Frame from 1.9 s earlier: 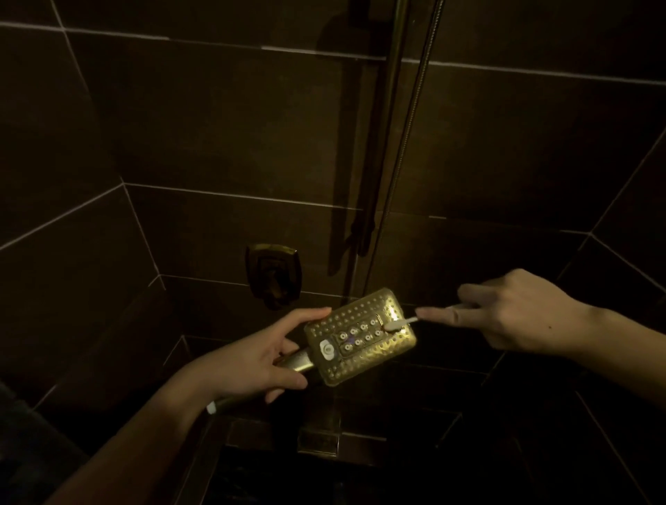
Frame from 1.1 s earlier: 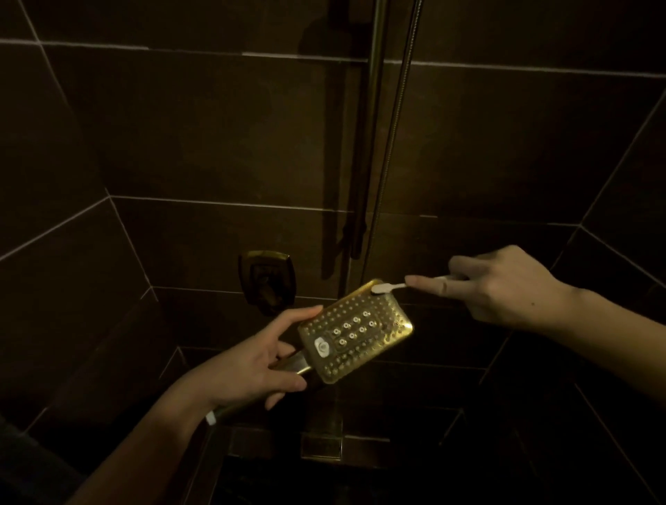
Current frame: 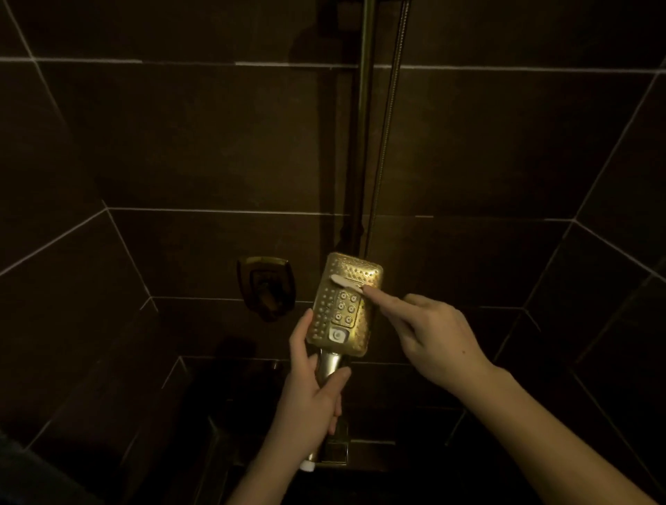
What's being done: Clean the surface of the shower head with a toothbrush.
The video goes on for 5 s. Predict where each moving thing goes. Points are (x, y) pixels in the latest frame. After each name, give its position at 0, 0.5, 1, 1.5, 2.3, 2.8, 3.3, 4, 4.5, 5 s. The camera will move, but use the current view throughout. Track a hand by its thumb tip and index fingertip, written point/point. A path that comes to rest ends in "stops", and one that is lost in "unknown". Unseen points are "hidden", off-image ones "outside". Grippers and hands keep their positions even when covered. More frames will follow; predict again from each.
gold rectangular shower head: (342, 320) (338, 318) (332, 325) (345, 323) (340, 338) (334, 336) (343, 341) (353, 350) (346, 351) (320, 279)
white toothbrush: (363, 291) (377, 288) (391, 293) (362, 330) (389, 293) (338, 362) (373, 282) (357, 322) (360, 342) (401, 276)
left hand: (347, 367)/(314, 311) (341, 367)/(309, 305) (336, 374)/(306, 316) (346, 373)/(317, 311) (338, 386)/(315, 321) (330, 382)/(305, 318) (335, 390)/(311, 326) (333, 395)/(335, 322) (321, 386)/(341, 316) (311, 331)/(295, 255)
right hand: (385, 313)/(365, 276) (415, 320)/(382, 276) (428, 333)/(397, 287) (407, 363)/(368, 319) (421, 333)/(394, 284) (383, 382)/(344, 348) (400, 315)/(378, 273) (400, 341)/(362, 307) (400, 350)/(356, 324) (433, 313)/(406, 267)

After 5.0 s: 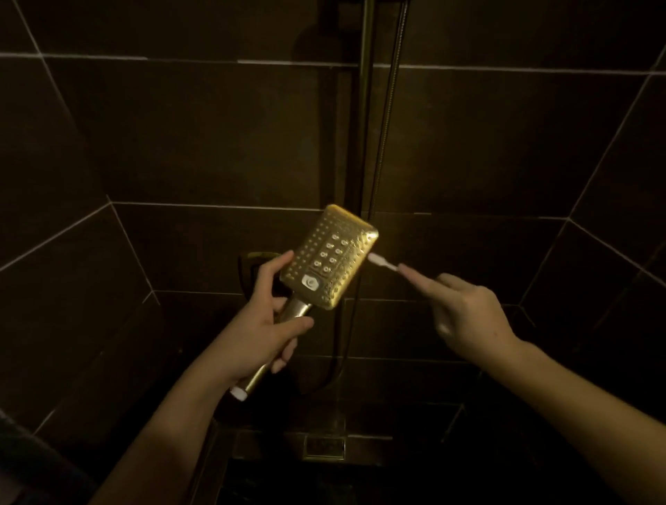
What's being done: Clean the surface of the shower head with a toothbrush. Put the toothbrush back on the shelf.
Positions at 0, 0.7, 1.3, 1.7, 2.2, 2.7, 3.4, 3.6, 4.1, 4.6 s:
gold rectangular shower head: (319, 271) (340, 283) (345, 286) (342, 279) (356, 279) (377, 280) (655, 394) outside outside outside
white toothbrush: (398, 269) (375, 306) (357, 307) (354, 313) (375, 296) (387, 311) outside outside hidden outside
left hand: (310, 320)/(296, 247) (333, 332)/(315, 261) (344, 335)/(321, 269) (358, 331)/(317, 273) (361, 322)/(330, 262) (376, 323)/(354, 257) (638, 456)/(621, 356) outside outside outside
right hand: (427, 305)/(402, 260) (418, 319)/(382, 292) (401, 342)/(362, 297) (375, 362)/(352, 303) (404, 318)/(377, 276) (404, 332)/(389, 314) outside outside unknown

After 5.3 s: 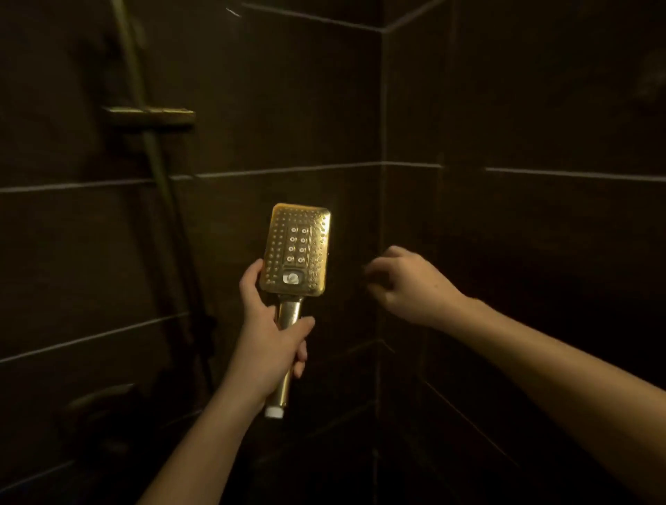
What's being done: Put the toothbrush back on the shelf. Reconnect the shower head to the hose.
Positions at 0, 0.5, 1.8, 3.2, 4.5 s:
gold rectangular shower head: (295, 264) (15, 153) outside outside outside
metal shower hose: (200, 312) (199, 271) (204, 214) outside outside
left hand: (310, 321)/(270, 251) (73, 229)/outside (34, 215)/outside outside outside
right hand: (369, 285)/(361, 270) (189, 112)/(189, 99) (185, 14)/(193, 16) (104, 461)/(112, 457) (117, 465)/(120, 458)

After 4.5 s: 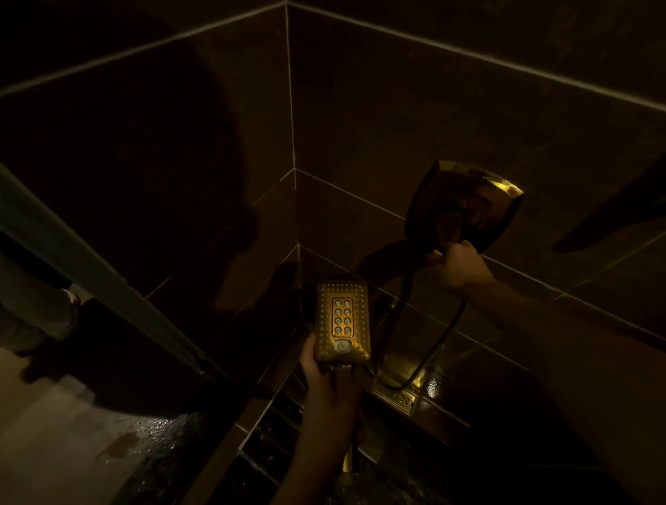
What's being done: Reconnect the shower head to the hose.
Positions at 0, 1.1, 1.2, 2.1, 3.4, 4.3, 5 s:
gold rectangular shower head: (342, 332) (343, 330) (346, 323) (385, 309) (401, 310) (428, 346) (426, 356)
metal shower hose: (430, 357) (430, 354) (432, 358) (435, 350) (457, 391) (467, 383) (466, 402)
left hand: (362, 371)/(317, 326) (362, 367)/(318, 323) (368, 358)/(323, 315) (392, 361)/(360, 301) (407, 356)/(379, 296) (430, 399)/(406, 330) (429, 408)/(408, 335)
right hand: (436, 261)/(438, 254) (439, 265)/(442, 257) (439, 275)/(439, 258) (399, 274)/(393, 253) (418, 329)/(419, 320) (435, 301)/(433, 282) (423, 321)/(424, 309)

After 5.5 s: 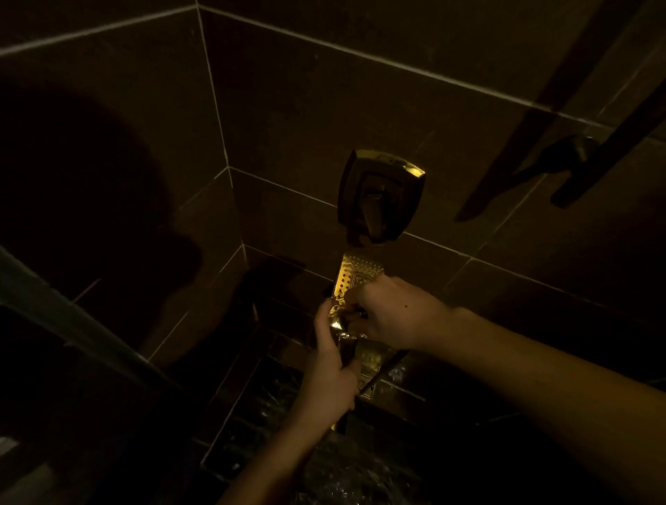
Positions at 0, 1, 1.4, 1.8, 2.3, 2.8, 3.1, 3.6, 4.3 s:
gold rectangular shower head: (346, 292) (342, 305) (357, 318) (337, 306) (338, 298) (316, 279) (308, 266) (327, 260) (280, 250)
metal shower hose: (384, 370) (388, 372) (394, 359) (389, 374) (387, 348) (380, 359) (383, 364) (386, 324) (376, 309)
left hand: (362, 354)/(335, 294) (349, 359)/(320, 294) (352, 367)/(336, 299) (354, 363)/(317, 295) (363, 335)/(350, 302) (346, 325)/(296, 274) (339, 312)/(286, 266) (345, 311)/(302, 255) (299, 297)/(255, 251)
right hand: (347, 318)/(345, 310) (365, 306)/(363, 294) (373, 273)/(364, 255) (362, 327)/(352, 313) (357, 277)/(357, 267) (345, 330)/(338, 321) (347, 342)/(336, 329) (369, 236)/(373, 226) (362, 241)/(362, 234)

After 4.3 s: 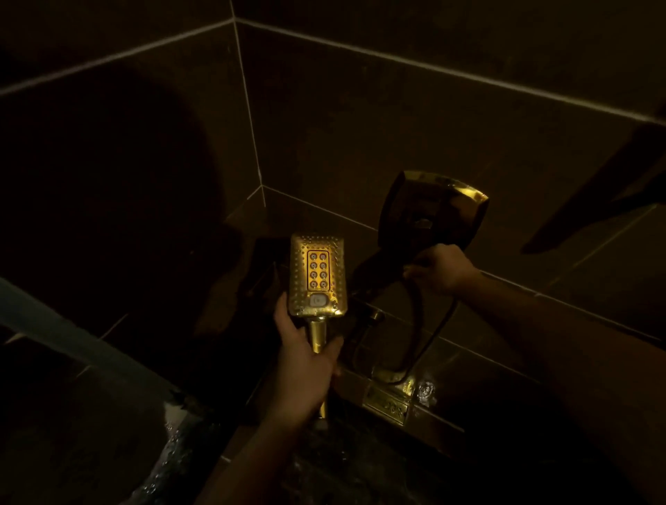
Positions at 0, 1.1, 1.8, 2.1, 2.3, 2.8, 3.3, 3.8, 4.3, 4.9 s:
gold rectangular shower head: (317, 287) (313, 316) (474, 204) (575, 189) (638, 143) hidden (564, 221) (517, 223) (566, 187) hidden
metal shower hose: (424, 352) outside outside outside outside hidden outside hidden hidden hidden
metal faucet lever: (420, 237) (597, 278) (597, 278) (597, 278) (597, 278) (597, 278) (597, 278) (597, 278) (597, 278) hidden
left hand: (338, 342)/(290, 288) (425, 284)/(425, 305) (645, 248)/outside outside outside unknown
right hand: (407, 273)/(407, 263) (583, 460)/(552, 418) outside outside outside unknown

